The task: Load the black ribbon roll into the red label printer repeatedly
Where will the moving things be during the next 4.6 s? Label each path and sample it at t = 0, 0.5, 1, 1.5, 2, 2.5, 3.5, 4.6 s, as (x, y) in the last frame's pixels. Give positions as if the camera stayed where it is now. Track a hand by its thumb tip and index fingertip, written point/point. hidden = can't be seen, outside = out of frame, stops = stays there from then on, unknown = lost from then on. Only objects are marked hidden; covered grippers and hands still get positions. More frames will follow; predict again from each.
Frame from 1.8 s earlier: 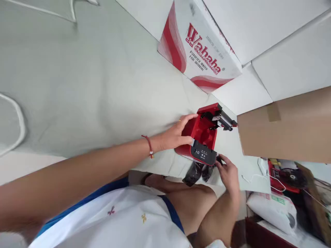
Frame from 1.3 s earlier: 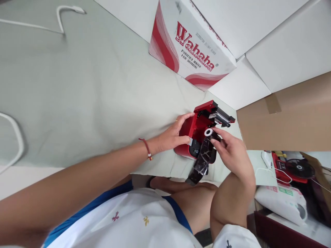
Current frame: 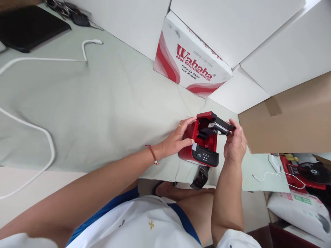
black ribbon roll: (204, 135) (204, 135) (204, 135) (204, 135) (204, 135) (204, 135) (217, 142) (227, 184)
black ribbon roll: (201, 176) (201, 176) (201, 176) (201, 176) (201, 176) (201, 176) (201, 176) (231, 166)
left hand: (193, 142)/(198, 118) (194, 135)/(201, 120) (198, 146)/(205, 145) (199, 137)/(202, 144) (198, 144)/(199, 148) (190, 146)/(197, 119) (193, 143)/(198, 120) (193, 136)/(195, 124)
right hand: (238, 125)/(230, 117) (228, 146)/(222, 136) (214, 161)/(213, 149) (205, 171)/(201, 162) (205, 171)/(203, 162) (207, 172)/(203, 165) (215, 146)/(213, 139) (230, 168)/(223, 157)

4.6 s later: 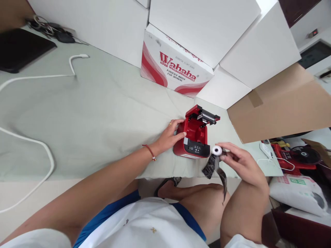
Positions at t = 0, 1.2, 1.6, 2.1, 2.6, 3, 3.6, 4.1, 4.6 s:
black ribbon roll: (209, 166) (209, 166) (209, 166) (209, 166) (209, 166) (209, 166) (209, 166) (209, 166) (223, 170)
black ribbon roll: (220, 154) (199, 149) (199, 149) (199, 149) (199, 149) (199, 144) (210, 137) (200, 167) (198, 171)
left hand: (185, 133)/(186, 122) (184, 131)/(185, 120) (184, 138)/(192, 136) (185, 139)/(190, 138) (184, 140)/(184, 114) (186, 140)/(187, 118) stops
right hand: (220, 157)/(213, 148) (212, 119)/(209, 112) (207, 144)/(199, 139) (204, 147)/(198, 141) (202, 163)/(198, 157) (205, 139)/(200, 138) (212, 140)/(212, 134) (210, 153)/(207, 149) (219, 168)/(214, 162)

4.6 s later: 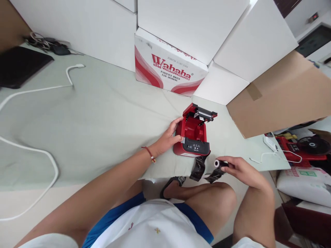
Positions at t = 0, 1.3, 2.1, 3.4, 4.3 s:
black ribbon roll: (220, 166) (190, 140) (195, 145) (193, 142) (224, 145)
left hand: (183, 138)/(183, 118) (183, 138)/(184, 118) (187, 121)/(191, 128) (185, 141)/(183, 113) (185, 140)/(184, 112)
right hand: (220, 164)/(215, 159) (195, 158)/(188, 149) (196, 166)/(192, 153) (200, 159)/(194, 155) (225, 146)/(221, 140)

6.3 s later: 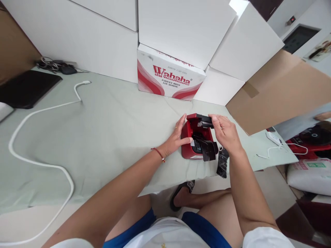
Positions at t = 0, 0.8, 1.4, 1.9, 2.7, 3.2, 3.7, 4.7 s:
black ribbon roll: (223, 160) (223, 160) (223, 160) (223, 160) (223, 160) (223, 160) (232, 161) (201, 144)
black ribbon roll: (204, 146) (204, 146) (204, 146) (202, 145) (225, 136) (216, 158) (209, 168) (209, 168)
left hand: (192, 139)/(186, 114) (194, 141)/(193, 131) (194, 142)/(189, 116) stops
right hand: (211, 117)/(203, 117) (212, 142)/(204, 137) (211, 162)/(206, 155) (211, 144)/(206, 149) (227, 137)/(225, 132) (223, 147)/(218, 142) (233, 162)/(225, 157) (209, 116)/(203, 113)

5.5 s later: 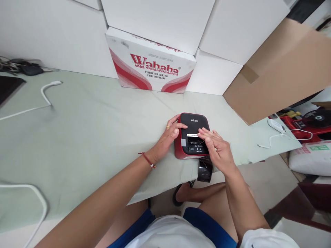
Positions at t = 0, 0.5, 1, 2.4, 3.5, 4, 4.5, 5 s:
black ribbon roll: (195, 143) (195, 143) (195, 143) (222, 151) (225, 152) stops
black ribbon roll: (205, 169) (205, 169) (205, 169) (205, 169) (196, 133) (197, 140) (197, 145) (200, 149)
left hand: (179, 130)/(187, 129) (185, 143)/(187, 128) (183, 144)/(187, 122) (184, 140)/(181, 113) (185, 140)/(182, 112) (185, 140)/(182, 112) (185, 140)/(181, 112) (184, 100)/(187, 99)
right hand: (205, 138)/(195, 135) (209, 157)/(198, 154) (209, 156)/(200, 157) (218, 144)/(213, 138) (198, 131)/(193, 127) (195, 132)/(190, 133) (199, 160)/(193, 149) (204, 167)/(197, 152)

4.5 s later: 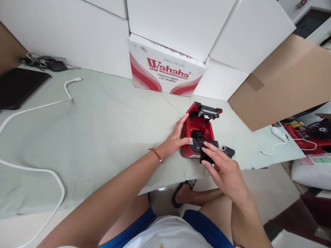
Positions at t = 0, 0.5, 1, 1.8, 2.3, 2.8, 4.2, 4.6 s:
red label printer: (198, 134) (199, 134) (205, 138) (201, 139) (198, 137) (196, 135) (200, 136) (200, 135)
black ribbon roll: (204, 145) (207, 150) (207, 150) (207, 150) (207, 150) (201, 143) (199, 132) (237, 144)
left hand: (192, 140)/(189, 114) (194, 102)/(196, 102) (188, 131)/(196, 134) (191, 140)/(194, 133) (191, 141)/(185, 115) (189, 139)/(184, 115) (189, 138)/(189, 118) (189, 136)/(189, 119)
right hand: (205, 160)/(199, 149) (209, 167)/(203, 152) (210, 167)/(206, 153) (211, 168)/(207, 155) (216, 166)/(206, 156) (205, 134)/(199, 128) (203, 132)/(198, 126) (235, 142)/(233, 140)

